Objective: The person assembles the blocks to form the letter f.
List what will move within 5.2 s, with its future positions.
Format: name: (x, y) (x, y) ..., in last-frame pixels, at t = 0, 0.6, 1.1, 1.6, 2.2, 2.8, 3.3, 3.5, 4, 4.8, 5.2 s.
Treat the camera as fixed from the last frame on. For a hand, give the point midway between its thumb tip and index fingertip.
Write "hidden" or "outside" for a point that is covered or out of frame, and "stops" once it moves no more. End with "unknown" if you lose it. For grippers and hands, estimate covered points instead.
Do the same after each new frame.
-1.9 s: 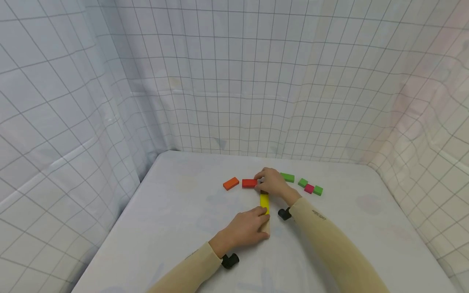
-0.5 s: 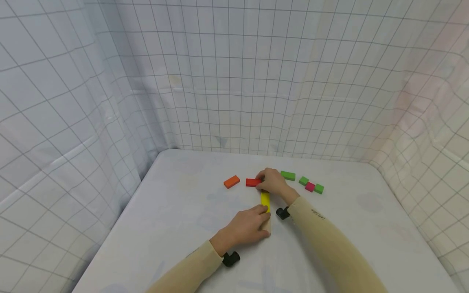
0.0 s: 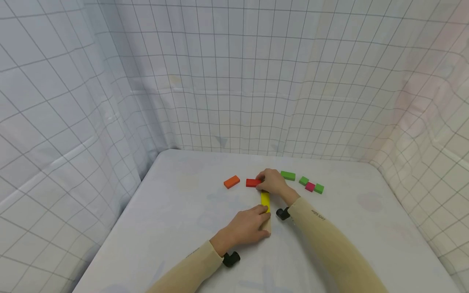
orange rectangular block: (232, 181) (232, 181) (232, 181) (232, 181) (232, 181) (232, 182) (231, 182) (230, 181) (229, 182) (239, 170) (246, 166)
right hand: (248, 183) (248, 183) (247, 181) (236, 176) (230, 179) (229, 181) (227, 178) (226, 177) (223, 176) (230, 164) (238, 160)

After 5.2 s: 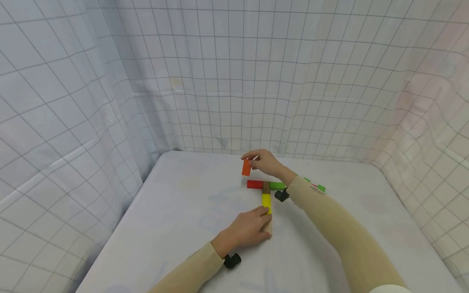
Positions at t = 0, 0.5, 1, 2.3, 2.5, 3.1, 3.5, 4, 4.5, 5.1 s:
orange rectangular block: (247, 167) (258, 166) (265, 171) (266, 174) stops
right hand: (238, 161) (250, 161) (257, 164) (255, 173) (255, 174) (255, 174) (255, 175) (256, 174) (264, 166) (277, 170)

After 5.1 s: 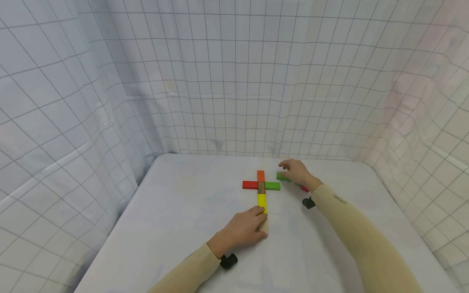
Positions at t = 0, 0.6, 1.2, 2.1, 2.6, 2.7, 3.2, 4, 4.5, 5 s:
green rectangular block: (283, 176) (282, 175) (282, 175) (283, 176) (281, 175) (281, 174) (277, 169) (269, 164) (268, 167) (265, 166)
right hand: (272, 170) (273, 176) (273, 176) (273, 177) (272, 176) (272, 175) (268, 169) (260, 166) stops

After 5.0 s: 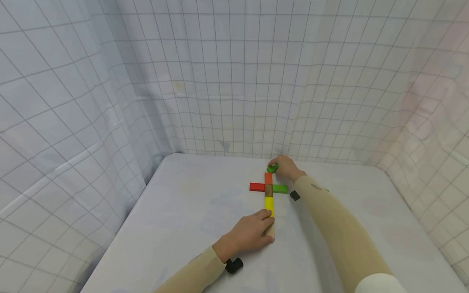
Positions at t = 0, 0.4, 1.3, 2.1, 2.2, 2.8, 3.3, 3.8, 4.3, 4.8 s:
right hand: (267, 168) (266, 168) (266, 168) (267, 166) (268, 166) (283, 168) (296, 176) (299, 182) stops

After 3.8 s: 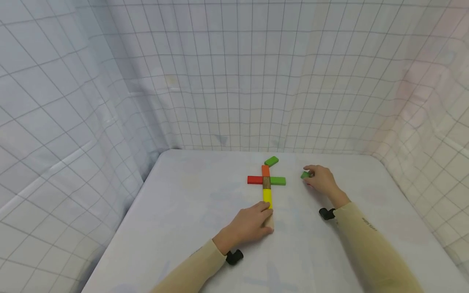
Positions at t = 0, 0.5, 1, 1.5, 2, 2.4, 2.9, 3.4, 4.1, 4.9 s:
small green square block: (305, 175) (305, 175) (305, 175) (305, 175) (304, 168) (302, 164) (295, 157) (290, 156) (284, 160) (283, 159)
right hand: (297, 174) (298, 176) (298, 176) (297, 175) (296, 168) (294, 164) (287, 157) (281, 157) (277, 161) (276, 159)

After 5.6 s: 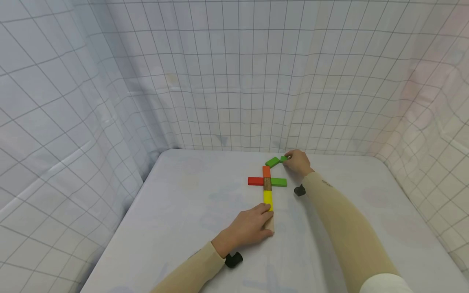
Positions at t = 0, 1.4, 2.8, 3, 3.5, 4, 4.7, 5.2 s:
right hand: (277, 160) (286, 157) (308, 180) (309, 182) (308, 183) (309, 184) (308, 182) (307, 178)

